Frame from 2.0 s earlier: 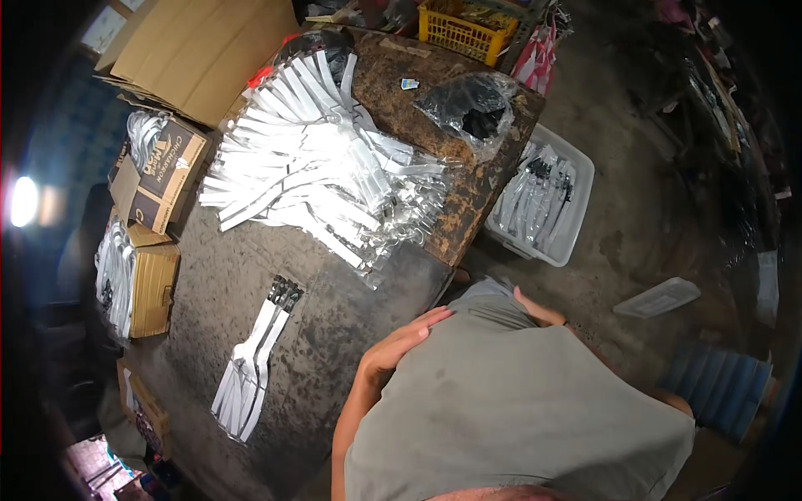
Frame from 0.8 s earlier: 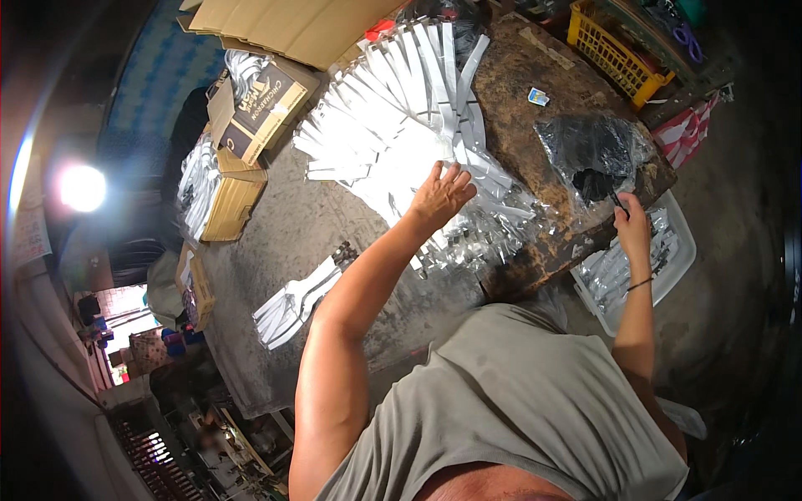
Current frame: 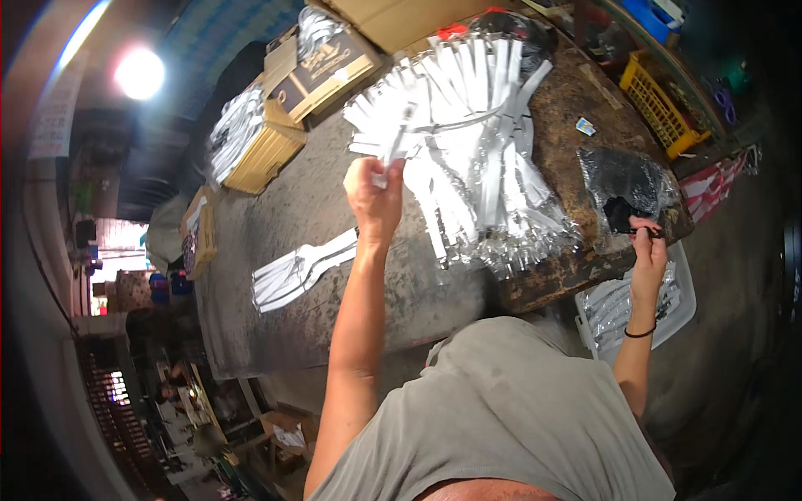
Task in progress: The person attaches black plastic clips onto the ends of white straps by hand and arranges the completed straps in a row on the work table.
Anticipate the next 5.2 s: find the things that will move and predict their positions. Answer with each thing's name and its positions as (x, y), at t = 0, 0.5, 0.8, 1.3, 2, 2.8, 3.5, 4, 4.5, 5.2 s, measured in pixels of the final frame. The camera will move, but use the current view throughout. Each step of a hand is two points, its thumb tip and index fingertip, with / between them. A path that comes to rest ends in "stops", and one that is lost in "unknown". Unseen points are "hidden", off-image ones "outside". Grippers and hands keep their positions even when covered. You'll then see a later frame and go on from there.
black plastic clip: (652, 232) (485, 246) (416, 246) (416, 241) (428, 230) (382, 182) (416, 165) (411, 206) (407, 222) (451, 256)
white Y-shaped strap in clear sleeve: (393, 144) (366, 222) (375, 239) (396, 232) (395, 221) (412, 234) (408, 243) (414, 242) (424, 257) (391, 268)
left hand: (397, 164)/(381, 170) (381, 243)/(364, 242) (384, 250)/(372, 251) (351, 214)/(355, 193) (395, 233)/(397, 227) (411, 251)/(410, 241) (399, 225)/(410, 218) (410, 224)/(412, 207) (419, 224)/(417, 203) (428, 282)/(438, 260)
right hand: (644, 228)/(639, 218) (463, 263)/(468, 252) (402, 262)/(403, 241) (406, 256)/(409, 251) (417, 248)/(416, 243) (378, 210)/(389, 204) (411, 187)/(413, 183) (433, 216)/(434, 205) (431, 226)/(426, 222) (442, 219)/(447, 238)

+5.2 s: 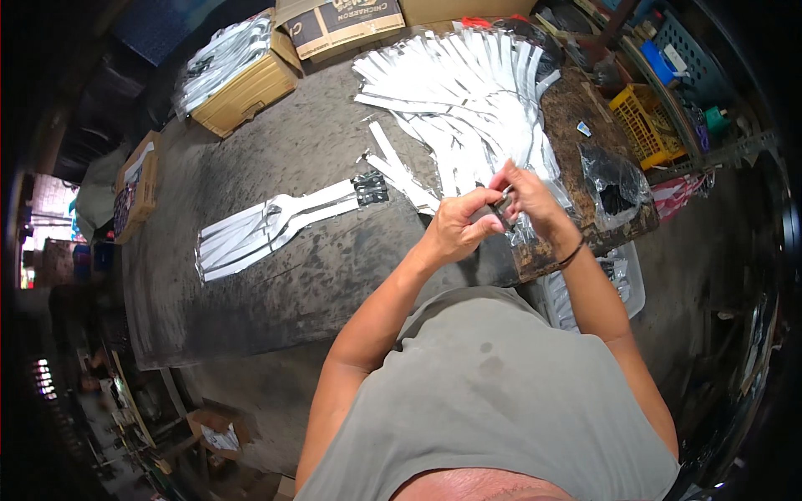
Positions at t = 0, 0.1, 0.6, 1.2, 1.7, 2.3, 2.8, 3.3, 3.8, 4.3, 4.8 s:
black plastic clip: (501, 204) (498, 213) (496, 186) (493, 189) (486, 192) (489, 187) (480, 202) (492, 195) (487, 196) (522, 188) (542, 182)
white Y-shaped strap in clear sleeve: (436, 209) (438, 208) (441, 205) (436, 204) (433, 200) (434, 198) (438, 179) (485, 220) (483, 223) (507, 210) (485, 199)
left hand: (501, 219)/(501, 202) (501, 226)/(503, 215) (490, 223)/(499, 211) (486, 199)/(489, 200) (479, 199)/(483, 210) (498, 209)/(486, 189) (484, 213)/(479, 194) (485, 203)/(484, 189) (484, 201)/(480, 188) (501, 218)/(481, 148) (520, 200)/(517, 200)
right hand: (504, 164)/(495, 187) (493, 174)/(486, 197) (505, 159)/(507, 167) (503, 174)/(512, 177) (493, 178)/(500, 180) (507, 162)/(514, 169) (495, 186)/(495, 194) (507, 186)/(507, 196) (503, 187)/(507, 196) (532, 169)/(528, 174) (554, 157)/(553, 156)

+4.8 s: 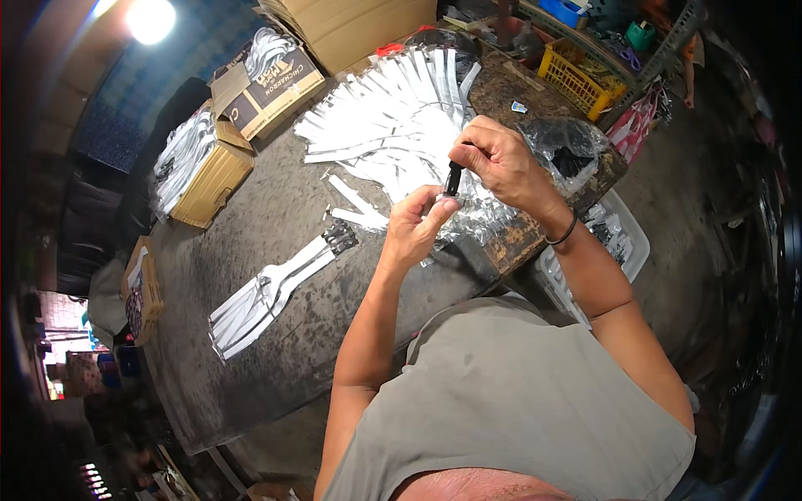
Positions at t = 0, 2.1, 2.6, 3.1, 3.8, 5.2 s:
black plastic clip: (454, 179) hidden (439, 137) (370, 242) (379, 252) (400, 257)
white Y-shaped strap in clear sleeve: (414, 215) (523, 199) (348, 269) (292, 312) (305, 315) (327, 302)
left hand: (451, 203)/(451, 203) (470, 307)/(483, 282) (315, 350)/(315, 349) (253, 365)/(250, 362) (295, 321)/(285, 310) (385, 274)/(377, 249)

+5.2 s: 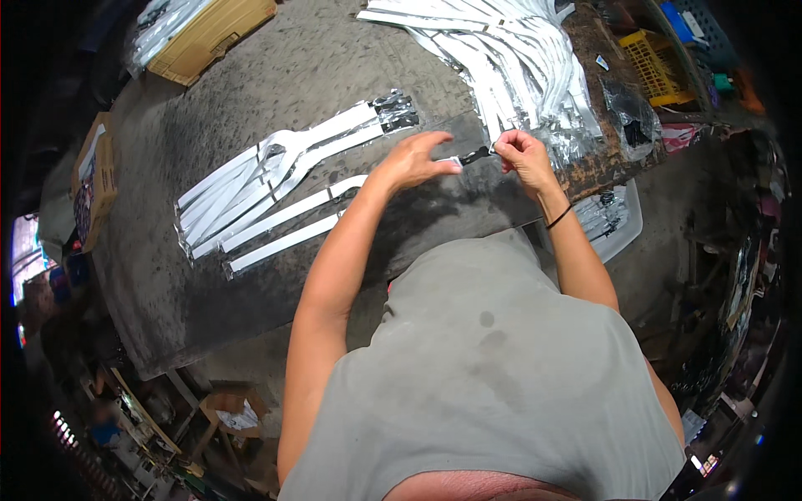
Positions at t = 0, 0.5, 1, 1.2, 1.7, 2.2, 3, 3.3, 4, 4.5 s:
black plastic clip: (475, 155) (493, 148) (500, 154) (500, 153) (524, 146) (533, 145) (532, 147) (531, 142) (541, 141) (538, 136)
white Y-shaped strap in clear sleeve: (363, 189) (364, 189) (371, 191) (377, 189) (395, 198) (402, 196) (403, 196) (408, 187) (427, 181) (416, 187)
left hand: (454, 170)/(443, 138) (461, 172)/(452, 171) (452, 179)/(446, 163) (484, 176)/(477, 165) (445, 187)/(441, 167) (427, 181)/(426, 176) (438, 182)/(430, 175) (478, 170)/(473, 162) (539, 153)/(528, 151) (467, 162)/(438, 129)
right hand: (496, 144)/(499, 145) (512, 139)/(516, 140) (520, 143)/(522, 144) (521, 142)/(523, 142) (542, 137)/(542, 138) (549, 138)/(550, 139) (550, 137)/(551, 138) (552, 129)/(553, 131) (549, 133)/(545, 129) (550, 127)/(546, 127)

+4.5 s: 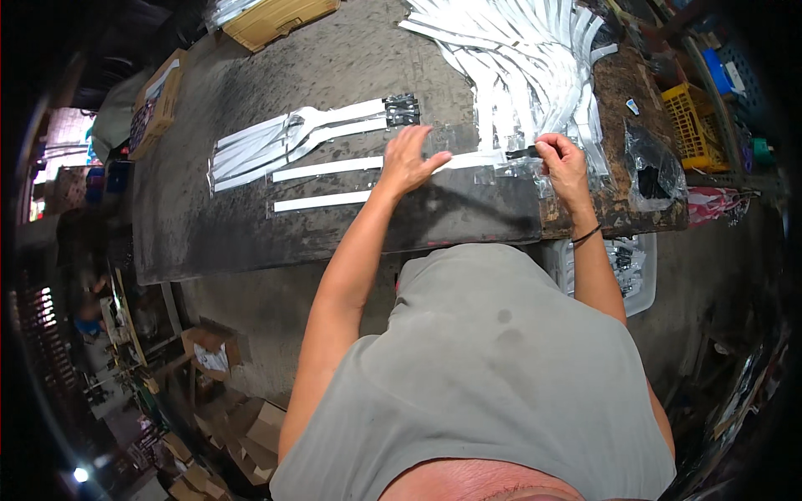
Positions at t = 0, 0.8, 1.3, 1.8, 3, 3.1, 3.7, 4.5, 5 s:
black plastic clip: (523, 153) (535, 160) (543, 158) (503, 186) hidden hidden (269, 329) (205, 314) (191, 335)
white Y-shaped strap in clear sleeve: (395, 175) (413, 179) (424, 174) (366, 178) (265, 386) (264, 387) (234, 369) (200, 334) (206, 328)
left hand: (451, 166)/(434, 132) (482, 193)/(463, 153) (473, 186)/(488, 203) (343, 191)/(352, 165) (259, 408)/(250, 386) (258, 407)/(249, 387) (223, 392)/(217, 374) (202, 343)/(198, 318) (228, 333)/(218, 314)
right hand: (537, 145)/(534, 145) (549, 154)/(544, 150) (559, 152)/(554, 147) (520, 180)/(516, 175) (314, 376)/(266, 359) (313, 377)/(265, 360) (270, 339)/(277, 333) (207, 324)/(211, 318) (195, 344)/(197, 338)

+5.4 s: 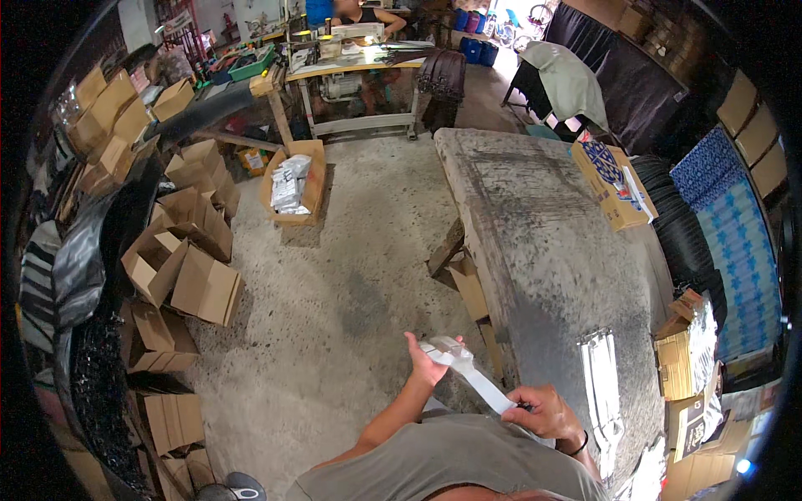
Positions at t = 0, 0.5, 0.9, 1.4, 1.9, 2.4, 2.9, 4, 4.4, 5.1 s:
black plastic clip: (523, 407) (545, 407) (558, 412) (567, 415) (572, 419) (577, 419) (579, 420) (590, 429) hidden hidden
white Y-shaped strap in clear sleeve: (460, 359) (452, 347) (461, 355) (467, 361) (472, 362) (472, 366) (473, 370) (490, 373) (517, 378) (592, 429)
left hand: (405, 334)/(451, 335) (374, 312)/(417, 304) (374, 312)/(409, 310) (371, 305)/(401, 306) (367, 300)/(400, 299) (356, 301)/(387, 301) (356, 301)/(384, 304) (359, 284)/(384, 283) (389, 271)/(423, 270) (554, 299)/(561, 311)
right hand: (504, 416)/(506, 406) (527, 419)/(529, 408) (539, 421)/(540, 414) (550, 425)/(551, 417) (554, 430)/(556, 422) (560, 428)/(561, 421) (562, 429)/(561, 422) (574, 437)/(577, 431) (588, 448)/(592, 442) (601, 487)/(601, 488)

